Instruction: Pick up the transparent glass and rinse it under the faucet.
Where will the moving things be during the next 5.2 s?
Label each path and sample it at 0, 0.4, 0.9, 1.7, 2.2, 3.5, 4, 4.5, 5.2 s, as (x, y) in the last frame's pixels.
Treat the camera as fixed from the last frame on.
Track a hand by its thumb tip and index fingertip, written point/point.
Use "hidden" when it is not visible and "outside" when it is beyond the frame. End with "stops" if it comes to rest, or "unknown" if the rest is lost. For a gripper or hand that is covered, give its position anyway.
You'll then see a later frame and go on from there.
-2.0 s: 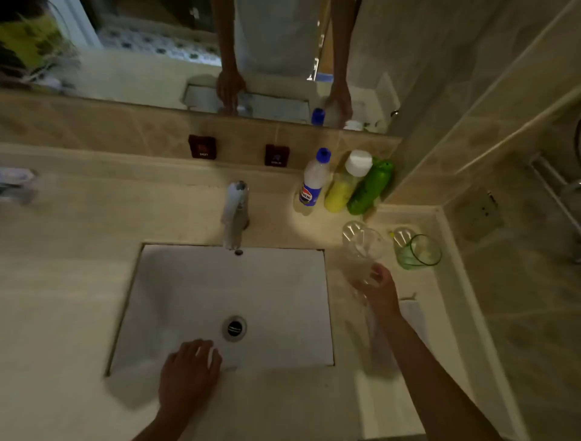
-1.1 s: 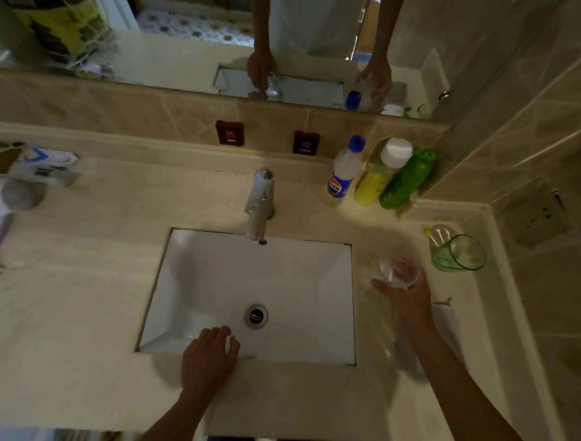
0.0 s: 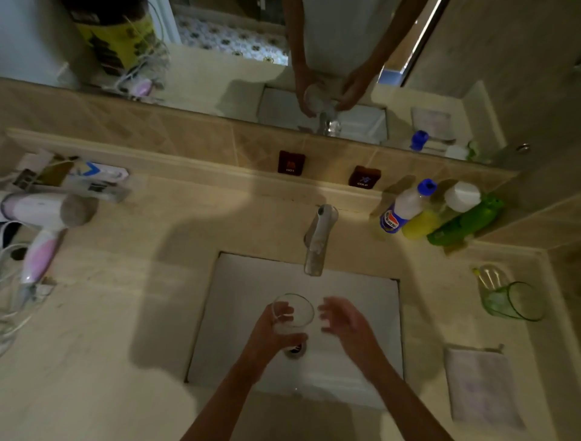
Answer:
transparent drinking glass: (292, 317) (303, 297) (310, 292) (302, 302) (297, 305) (305, 322) (298, 317) stops
left hand: (308, 342)/(290, 308) (319, 319)/(301, 290) (321, 315)/(306, 285) (316, 326)/(300, 290) (304, 326)/(298, 294) (308, 328)/(305, 317) (296, 344)/(296, 309) (301, 347)/(295, 307) (295, 349)/(292, 310)
right hand: (328, 311)/(323, 302) (325, 235)/(312, 210) (322, 224)/(315, 221) (339, 288)/(334, 281) (306, 305)/(303, 296) (311, 324)/(310, 312) (306, 317)/(304, 308) (310, 315)/(302, 304) (308, 321)/(302, 311)

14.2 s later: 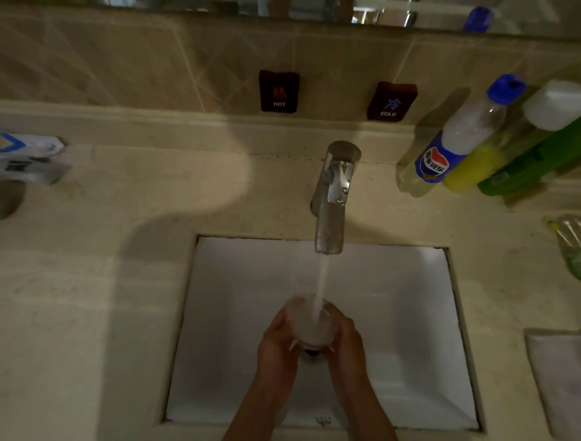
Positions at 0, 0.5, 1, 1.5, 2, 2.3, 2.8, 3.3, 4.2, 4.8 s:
transparent drinking glass: (313, 324) (313, 320) (315, 317) (312, 314) (315, 309) (339, 311) (381, 316) (413, 351) (406, 356) (397, 345)
right hand: (327, 307)/(311, 305) (329, 306)/(311, 305) (371, 272)/(350, 278) (347, 235)/(333, 202) (370, 309)/(352, 296) (362, 320)/(348, 299) (356, 353)/(374, 301) (391, 395)/(406, 321) (393, 394)/(406, 331) (382, 379)/(395, 316)

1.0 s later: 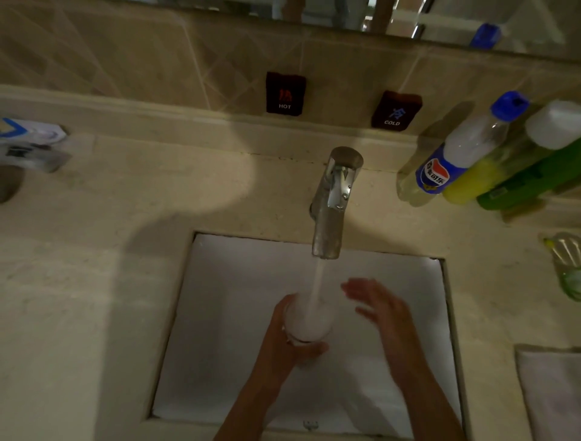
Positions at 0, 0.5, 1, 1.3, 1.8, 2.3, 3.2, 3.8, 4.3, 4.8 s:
transparent drinking glass: (308, 320) (305, 318) (308, 312) (330, 315) (371, 321) (400, 356) (394, 361) (385, 351) (380, 344) (378, 350)
left hand: (335, 367)/(306, 312) (328, 351)/(294, 296) (336, 345)/(301, 289) (330, 319)/(316, 295) (298, 326)/(342, 327) (311, 388)/(304, 392) (315, 399)/(303, 409) (313, 400)/(301, 410) stops
right hand: (367, 279)/(345, 283) (345, 241)/(333, 207) (363, 315)/(346, 302) (355, 327)/(342, 304) (347, 360)/(368, 308) (379, 403)/(399, 330) (382, 402)/(398, 339) (372, 386)/(387, 324) (366, 379)/(384, 316) (364, 384)/(383, 322)

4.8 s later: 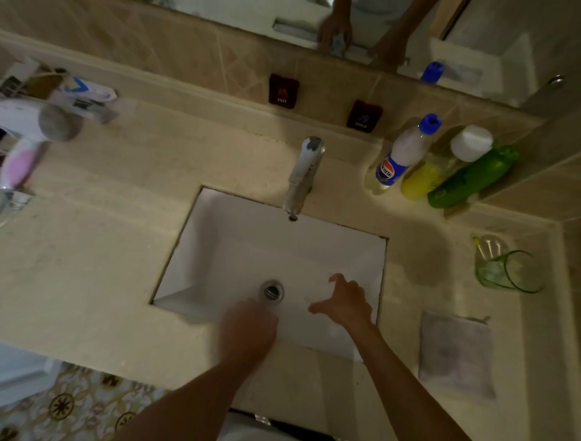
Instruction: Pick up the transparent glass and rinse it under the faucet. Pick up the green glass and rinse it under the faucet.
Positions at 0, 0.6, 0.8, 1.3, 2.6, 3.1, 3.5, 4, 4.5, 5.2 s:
transparent drinking glass: (322, 294) (318, 289) (319, 289) (367, 280) (445, 255) (441, 251) stops
green drinking glass: (507, 272) (507, 272) (507, 272) (507, 272) (507, 272) (505, 271) (480, 295) (442, 329) (312, 293) (267, 261)
left hand: (266, 320)/(258, 325) (266, 320)/(258, 326) (265, 322)/(258, 326) (265, 322)/(258, 327) (268, 318)/(260, 325) (268, 316)/(260, 323) (267, 317)/(260, 325) (268, 319)/(261, 326) (265, 302)/(276, 291) (271, 277)/(262, 247)
right hand: (304, 309)/(331, 275) (300, 303)/(329, 271) (302, 305)/(330, 273) (350, 292)/(373, 267) (421, 264)/(453, 254) (510, 287)/(495, 287) unknown

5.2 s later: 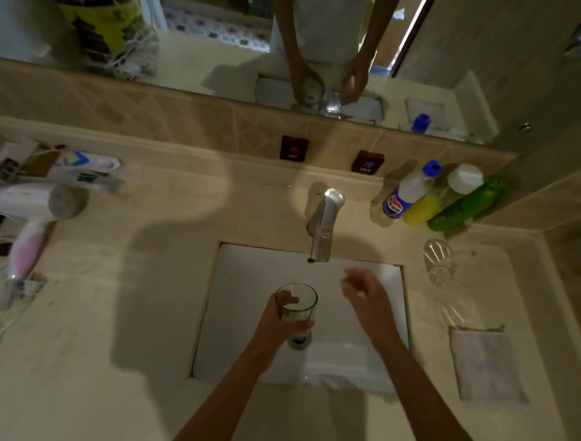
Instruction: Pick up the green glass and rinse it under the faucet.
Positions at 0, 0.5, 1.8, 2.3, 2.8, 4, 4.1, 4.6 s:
green drinking glass: (296, 307) (313, 283) (310, 285) (307, 293) (307, 293) (309, 297) (306, 296) (311, 296)
left hand: (314, 327)/(294, 296) (328, 305)/(306, 274) (317, 311)/(309, 272) (293, 291)/(304, 286) (296, 296)/(300, 287) (299, 303)/(304, 291) stops
right hand: (343, 286)/(343, 277) (330, 217)/(320, 193) (327, 291)/(313, 286) (322, 292)/(310, 288) (317, 292)/(307, 287) (319, 290)/(307, 292) (317, 290)/(304, 292) (322, 288)/(308, 291)

